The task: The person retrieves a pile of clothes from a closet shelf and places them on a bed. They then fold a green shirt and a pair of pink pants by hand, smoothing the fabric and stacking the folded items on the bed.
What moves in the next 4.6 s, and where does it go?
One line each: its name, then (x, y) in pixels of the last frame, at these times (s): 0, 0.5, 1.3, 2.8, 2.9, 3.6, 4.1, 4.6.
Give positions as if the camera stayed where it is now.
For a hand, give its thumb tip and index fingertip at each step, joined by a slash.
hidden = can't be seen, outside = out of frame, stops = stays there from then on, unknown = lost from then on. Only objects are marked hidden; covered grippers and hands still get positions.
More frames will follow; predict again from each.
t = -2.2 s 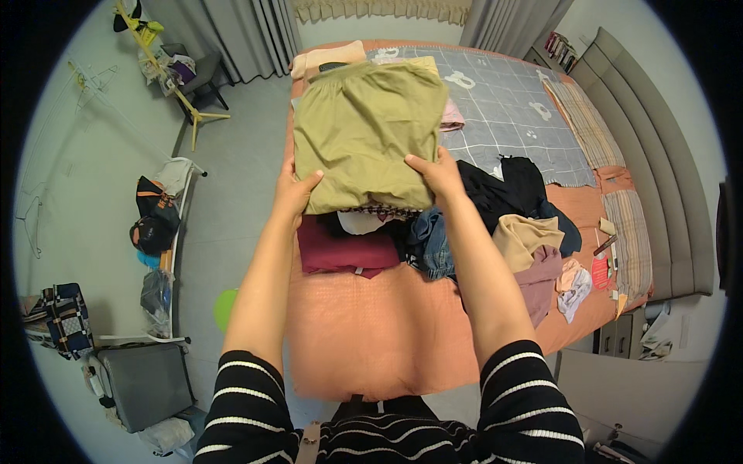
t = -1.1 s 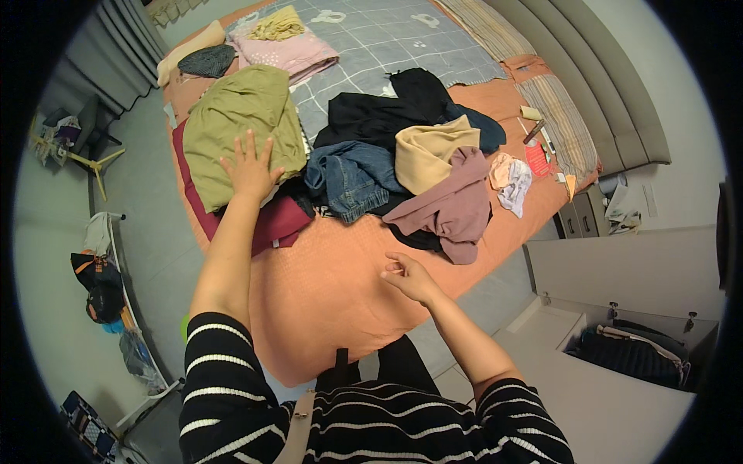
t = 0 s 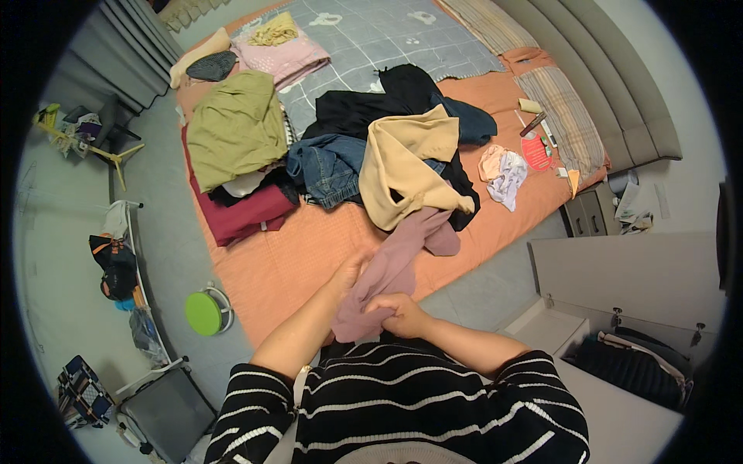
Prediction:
olive green shirt: (236, 128) (236, 128) (236, 128) (236, 128) (236, 128) (250, 102) (232, 91) (194, 146)
stack of folded clothes: (246, 180) (246, 180) (246, 180) (246, 180) (262, 114) (243, 143) (232, 122) (216, 157)
pink pants: (385, 276) (290, 333) (283, 313) (424, 173) stops
left hand: (387, 270)/(395, 259) (256, 338)/(290, 291) (258, 334)/(264, 315) (231, 123)/(234, 127) (232, 119)/(237, 122) (256, 125)/(264, 121) (269, 117)/(268, 112) (224, 170)/(229, 164)
right hand: (384, 319)/(365, 313) (353, 321)/(345, 308) (330, 271)/(317, 270) (372, 83)/(371, 86) (370, 83)/(366, 86) (254, 133)/(267, 106) (277, 112)/(293, 83) (219, 174)/(225, 145)

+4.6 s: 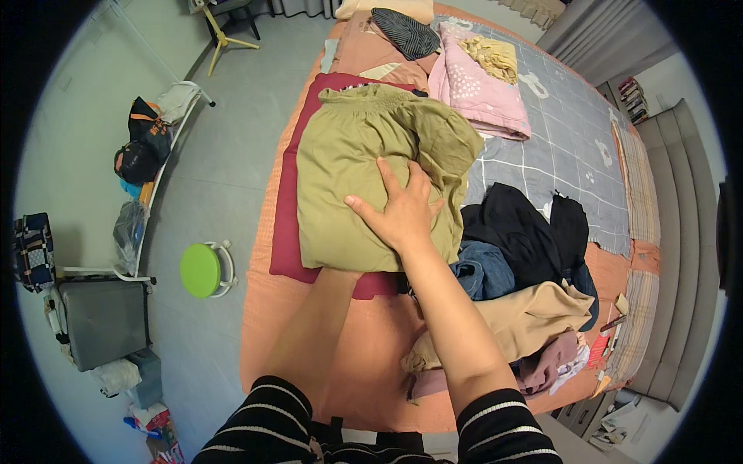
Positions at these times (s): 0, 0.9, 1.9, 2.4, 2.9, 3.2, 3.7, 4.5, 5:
olive green shirt: (381, 176) (397, 169) (421, 175) (324, 183) (332, 172) (340, 167) (338, 160) (344, 150) (344, 136)
stack of folded clothes: (377, 191) (376, 204) (366, 189) (450, 227) (423, 207) (423, 204) (343, 248) (339, 233) (339, 233)
pink pants: (546, 363) (546, 363) (546, 363) (546, 363) (546, 363) (546, 363) (546, 363) (546, 363) (541, 377)
left hand: (364, 206)/(371, 194) (303, 204)/(303, 201) (327, 179)/(345, 181) (269, 198)/(292, 193) (283, 179)/(304, 176) (256, 201)/(279, 190) (373, 154)/(354, 112) (405, 167)/(391, 116) (414, 351)/(414, 314)
right hand: (353, 204)/(386, 164) (427, 166)/(450, 137) (441, 181)/(459, 153) (348, 197)/(402, 130) (334, 166)/(380, 130) (334, 165)/(375, 131) (392, 167)/(381, 168) (438, 348)/(430, 336) (526, 354)/(541, 355)

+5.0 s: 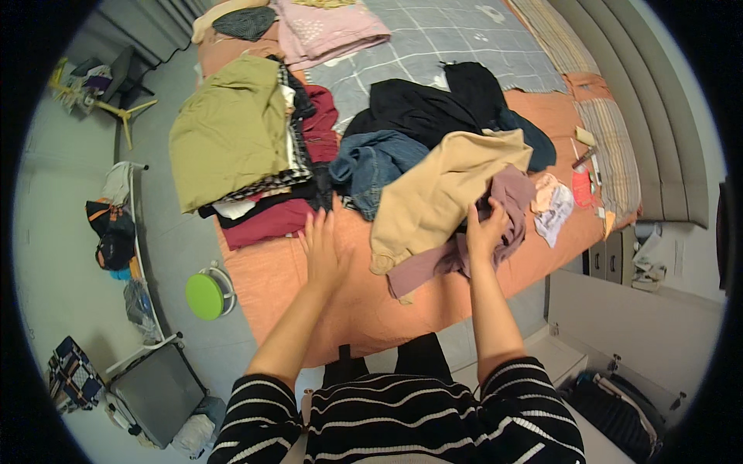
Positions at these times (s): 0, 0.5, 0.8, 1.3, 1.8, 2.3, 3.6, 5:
pink pants: (499, 223) (494, 266) (423, 408) (306, 460) (343, 389) (365, 426) outside (175, 433)
left hand: (353, 245)/(331, 213) (376, 312)/(361, 281) (409, 383)/(405, 349) (315, 397)/(309, 380) (198, 324)/(200, 311) (257, 369)/(237, 356) unknown
right hand: (473, 207)/(491, 203) (505, 257)/(503, 250) (433, 374)/(417, 350) (317, 409)/(293, 384) (473, 284)/(466, 271) (444, 314)/(421, 293) unknown

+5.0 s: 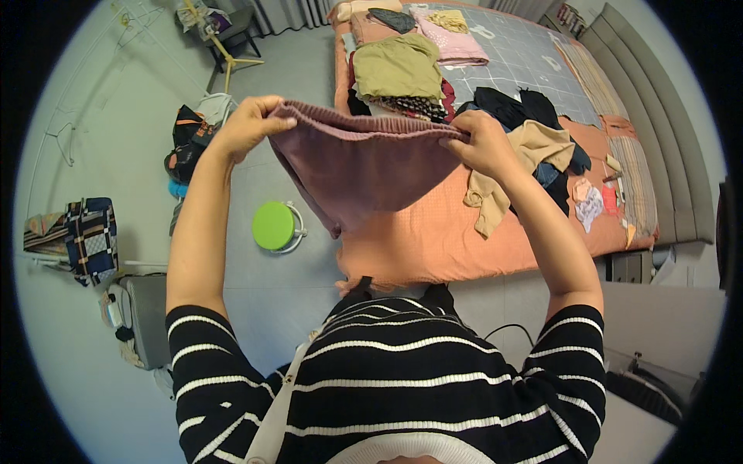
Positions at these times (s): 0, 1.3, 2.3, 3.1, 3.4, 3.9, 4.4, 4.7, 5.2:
pink pants: (362, 162) (312, 208) (292, 233) (353, 107) (365, 110) (321, 89) (493, 171) (489, 227) (450, 241)
left hand: (295, 123)/(299, 117) (305, 106)/(312, 109) (348, 172)/(367, 159) (287, 125)/(283, 93) (271, 103)/(277, 87) (223, 71)/(223, 71) (440, 111)/(433, 106) (462, 191)/(460, 177) (358, 263)/(355, 267)
right hand: (450, 144)/(457, 136) (367, 153)/(350, 143) (332, 189)/(329, 172) (458, 43)/(474, 36) (478, 37)/(498, 31) (466, 10)/(494, 8) (592, 192)/(592, 188) (552, 244)/(560, 241) (444, 267)/(444, 261)

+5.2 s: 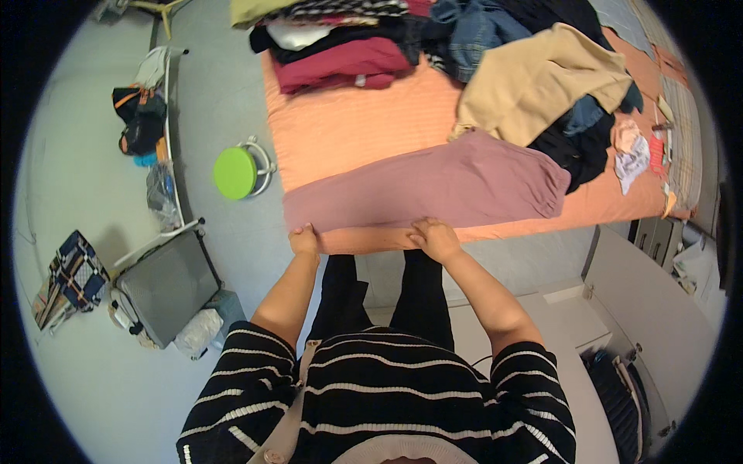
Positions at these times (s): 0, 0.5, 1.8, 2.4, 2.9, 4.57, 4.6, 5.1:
pink pants: (430, 188) (407, 192) (384, 199) (346, 206) (380, 216) (365, 217) (369, 216) (388, 217)
left hand: (312, 224)/(312, 227) (294, 227)/(302, 236) (295, 225)/(295, 218) (264, 240)/(261, 213) (272, 231)/(279, 215) (258, 243)/(256, 231) (260, 243)/(258, 230) (289, 253)/(296, 249)
right hand: (415, 234)/(416, 225) (429, 203)/(425, 210) (365, 230)/(367, 236) (287, 241)/(292, 229) (335, 217)/(323, 216) (350, 178)/(343, 199) (350, 178)/(339, 198) (444, 192)/(421, 165)

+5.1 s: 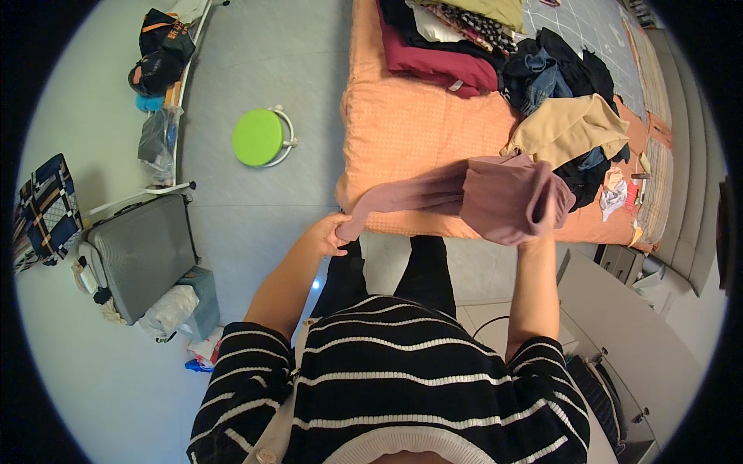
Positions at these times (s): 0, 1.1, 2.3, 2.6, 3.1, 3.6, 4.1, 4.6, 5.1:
pink pants: (488, 197) (520, 194) (467, 178) (453, 182) (447, 182) (471, 183) (474, 199) (486, 198) (465, 174)
left hand: (348, 220)/(350, 219) (317, 175)/(313, 159) (311, 163)/(306, 165) (309, 175)/(308, 176) (314, 170)/(313, 167) (313, 152)/(308, 151) (318, 161)/(312, 155) (304, 163)/(311, 168) (411, 203)/(416, 183)
right hand: (552, 184)/(534, 165) (689, 254)/(674, 232) (493, 123)/(477, 125) (396, 150)/(385, 161) (422, 204)/(420, 210) (512, 215)/(508, 217) (534, 234)/(529, 232) (573, 191)/(569, 191) (481, 202)/(489, 193)

